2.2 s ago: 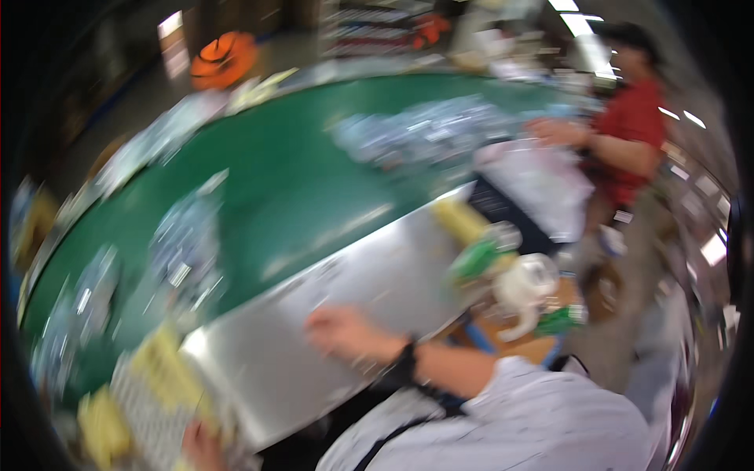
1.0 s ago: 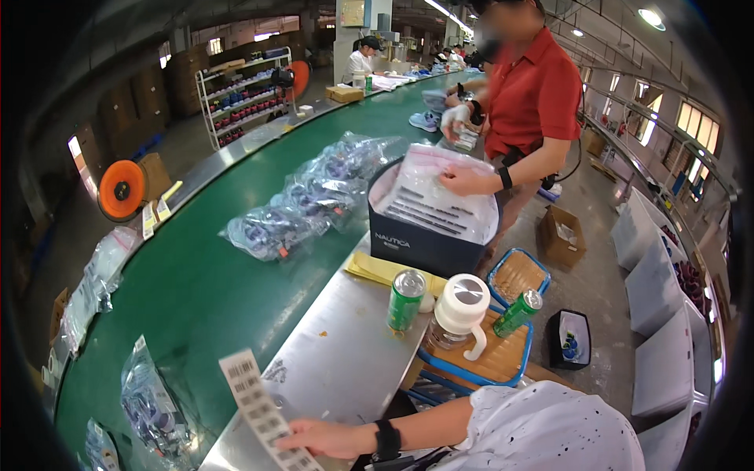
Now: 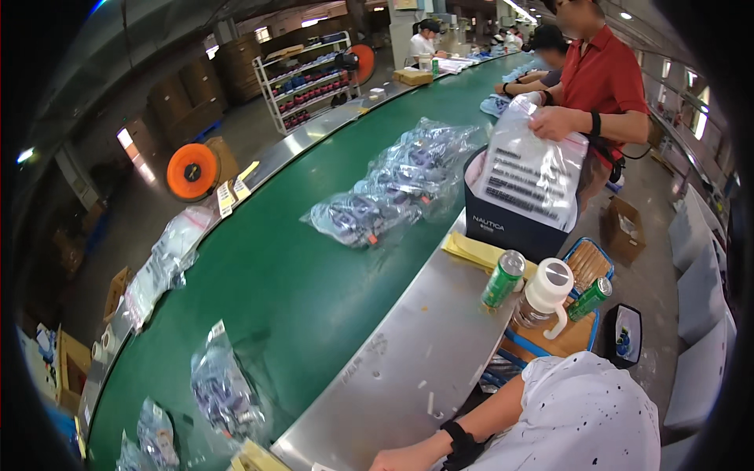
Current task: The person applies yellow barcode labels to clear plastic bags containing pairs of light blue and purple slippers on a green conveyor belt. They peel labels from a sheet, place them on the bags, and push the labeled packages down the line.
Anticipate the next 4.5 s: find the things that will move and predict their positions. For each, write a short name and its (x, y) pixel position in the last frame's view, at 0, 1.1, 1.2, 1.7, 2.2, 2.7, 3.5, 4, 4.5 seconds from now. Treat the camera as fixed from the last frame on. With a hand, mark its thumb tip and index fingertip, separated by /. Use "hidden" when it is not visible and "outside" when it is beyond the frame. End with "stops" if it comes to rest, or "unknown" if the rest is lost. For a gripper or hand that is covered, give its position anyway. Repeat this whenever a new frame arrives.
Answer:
barcode label strip with yellow backing: (257, 467) hidden hidden (251, 396) (259, 443) outside (356, 315) (330, 313) (327, 316)
bagged pair of blue slippers: (351, 218) (351, 218) (351, 218) (351, 218) (351, 218) (351, 218) (351, 218) (309, 237) (251, 286)
left hand: outside (609, 428)/(629, 347) (507, 433)/(525, 360) (210, 405)/(209, 378) outside/(205, 447) outside/(230, 447) (318, 324)/(307, 313) (308, 319)/(309, 318) (316, 323)/(311, 321)
right hand: outside outside outside (316, 460)/(319, 448) (214, 467)/(215, 442) (263, 450)/(268, 445) (351, 268)/(358, 270) (333, 250)/(327, 223) (304, 256)/(306, 256)

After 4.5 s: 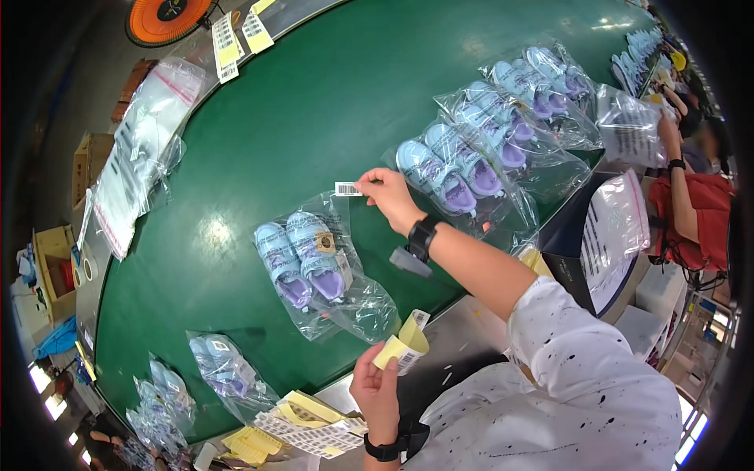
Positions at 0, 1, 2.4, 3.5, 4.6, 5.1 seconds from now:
barcode label strip with yellow backing: (403, 349) (407, 350) (438, 365) (411, 347) (432, 345) (449, 345)
bagged pair of blue slippers: (454, 171) (430, 182) (337, 270) stops
bagged pair of blue slippers: (497, 130) (497, 130) (497, 130) (497, 130) (416, 170) (384, 199)
white barcode sticker: (348, 188) (330, 246) stops
white barcode sticker: hidden hidden hidden (396, 130) (338, 209) (338, 209)
left hand: (394, 359)/(382, 342) (398, 360)/(375, 338) (429, 368)/(419, 350) (415, 354)/(387, 333) (423, 355)/(417, 340) (429, 346)/(428, 333)
right hand: (355, 188)/(357, 186) (441, 169)/(440, 143) (449, 357)/(453, 353) (401, 154)/(400, 133) (438, 192)/(439, 156) (454, 343)/(451, 336)

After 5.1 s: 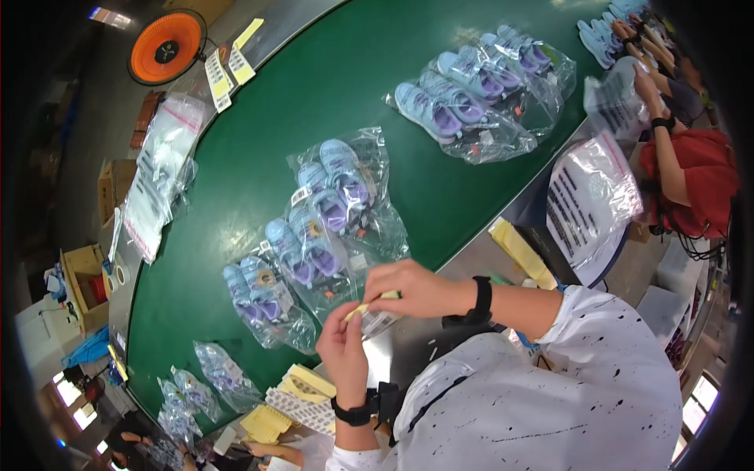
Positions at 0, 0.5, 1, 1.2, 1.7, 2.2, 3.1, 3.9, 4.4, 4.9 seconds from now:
barcode label strip with yellow backing: (375, 314) (383, 313) (383, 307) (380, 295) (388, 295) (393, 285) (389, 285) (410, 270) (427, 263) (417, 252)
bagged pair of blue slippers: (444, 110) (444, 110) (444, 110) (444, 110) (444, 110) (444, 110) (444, 110) (429, 108) (394, 142) (385, 158)
left hand: (357, 315)/(356, 303) (368, 309)/(370, 299) (372, 306)/(375, 295) (373, 299)/(372, 286) (387, 302)/(385, 287) (387, 295)/(385, 278) (389, 293)/(369, 275) (409, 279)/(384, 259) (417, 267)/(408, 252) (412, 258)/(399, 242)
right hand: (375, 310)/(373, 303) (389, 302)/(390, 296) (393, 303)/(398, 296) (393, 294)/(390, 280) (400, 283)/(400, 280) (403, 276)/(400, 267) (365, 148)/(367, 153) (380, 130)/(380, 122) (411, 167)/(402, 142) (420, 237)/(419, 235)

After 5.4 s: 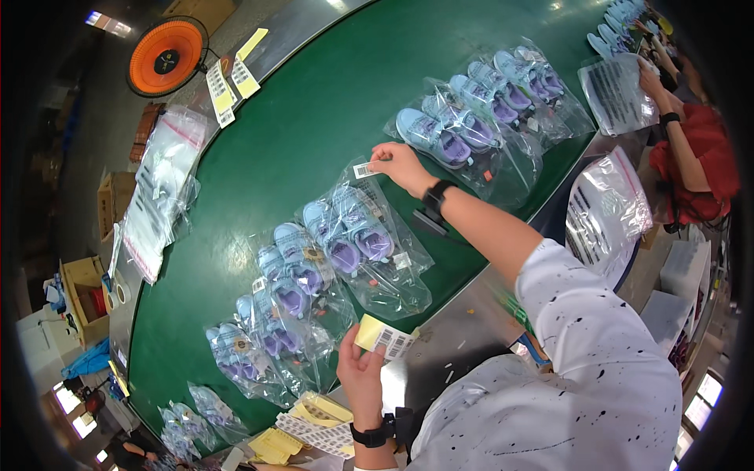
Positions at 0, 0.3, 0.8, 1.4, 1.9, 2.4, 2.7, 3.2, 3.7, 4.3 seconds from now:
barcode label strip with yellow backing: (384, 339) (392, 334) (409, 327) (433, 306) (430, 313) (437, 298) (431, 301) (433, 298) (439, 288) (446, 284)
bagged pair of blue slippers: (448, 133) (448, 133) (441, 135) (396, 188) stops
white barcode sticker: hidden hidden hidden hidden hidden hidden (449, 242) (419, 102) (432, 112) (428, 121)
left hand: (382, 349)/(358, 327) (391, 344)/(368, 323) (404, 337)/(382, 315) (419, 318)/(397, 296) (416, 310)/(408, 298) (432, 305)/(418, 285) (430, 303)/(405, 279) (431, 303)/(405, 282) (443, 298)/(420, 276) (452, 296)/(427, 274)
right hand: (368, 167)/(372, 165) (353, 170)/(356, 167) (425, 107)/(421, 91) (422, 199)/(412, 175) (432, 297)/(427, 291) (444, 283)/(449, 280) (446, 232)/(448, 232) (412, 143)/(413, 122) (427, 120)/(428, 119) (436, 127)/(432, 114)

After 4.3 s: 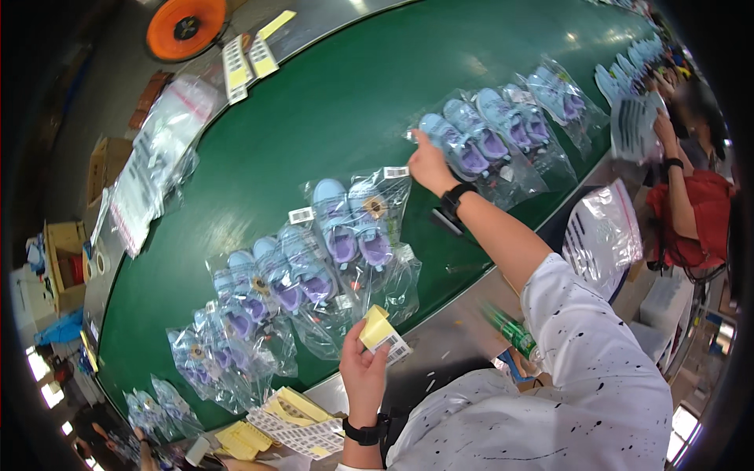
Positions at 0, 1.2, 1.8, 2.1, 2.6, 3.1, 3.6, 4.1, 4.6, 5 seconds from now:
barcode label strip with yellow backing: (384, 334) (379, 326) (409, 318) (415, 291) (439, 278) (450, 285) (436, 288) (450, 282) (460, 280) (467, 273)
bagged pair of blue slippers: (464, 140) (464, 140) (434, 161) (412, 188) (421, 176) stops
white barcode sticker: hidden hidden hidden hidden hidden hidden (467, 100) (461, 92) (436, 130) (426, 129)
left hand: (388, 347)/(367, 321) (385, 338)/(358, 314) (404, 325)/(390, 306) (404, 302)/(383, 280) (430, 292)/(415, 272) (439, 288)/(425, 267) (431, 290)/(404, 267) (448, 286)/(424, 265) (457, 282)/(432, 261) (469, 278)/(445, 255)
right hand: (409, 159)/(407, 144) (339, 215)/(328, 211) (443, 162)/(441, 144) (412, 237)/(403, 208) (450, 268)/(434, 251) (461, 267)/(462, 263) (429, 154)/(435, 130) (433, 139)/(435, 119) (414, 150)/(415, 146) (464, 127)/(464, 122)

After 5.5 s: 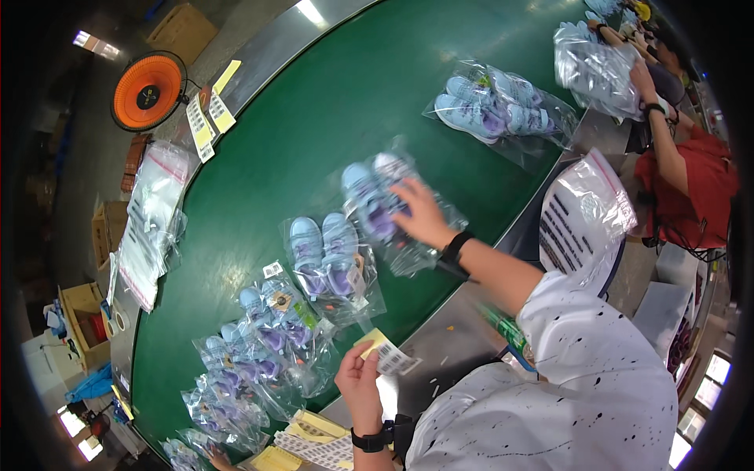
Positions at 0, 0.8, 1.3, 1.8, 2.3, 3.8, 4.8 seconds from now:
barcode label strip with yellow backing: (385, 352) (368, 351) (370, 349) (370, 340) (376, 333) (395, 333) (417, 330)
bagged pair of blue slippers: (386, 200) (335, 235) stops
bagged pair of blue slippers: (474, 107) (474, 107) (474, 107) (474, 107) (474, 107) (448, 126) (452, 176)
white barcode sticker: hidden hidden hidden (349, 229) (371, 156) (352, 188) (352, 188)
left hand: (375, 355)/(366, 340) (358, 345)/(352, 335) (361, 345)/(354, 333) (363, 340)/(339, 321) (371, 335)/(346, 318) (384, 332)/(357, 312) (405, 328)/(390, 309)
right hand: (395, 219)/(391, 189) (371, 335)/(369, 329) (372, 333)/(373, 331) (370, 225)/(371, 219) (371, 191)/(375, 162) (457, 98)/(458, 86) (449, 158)/(449, 153)

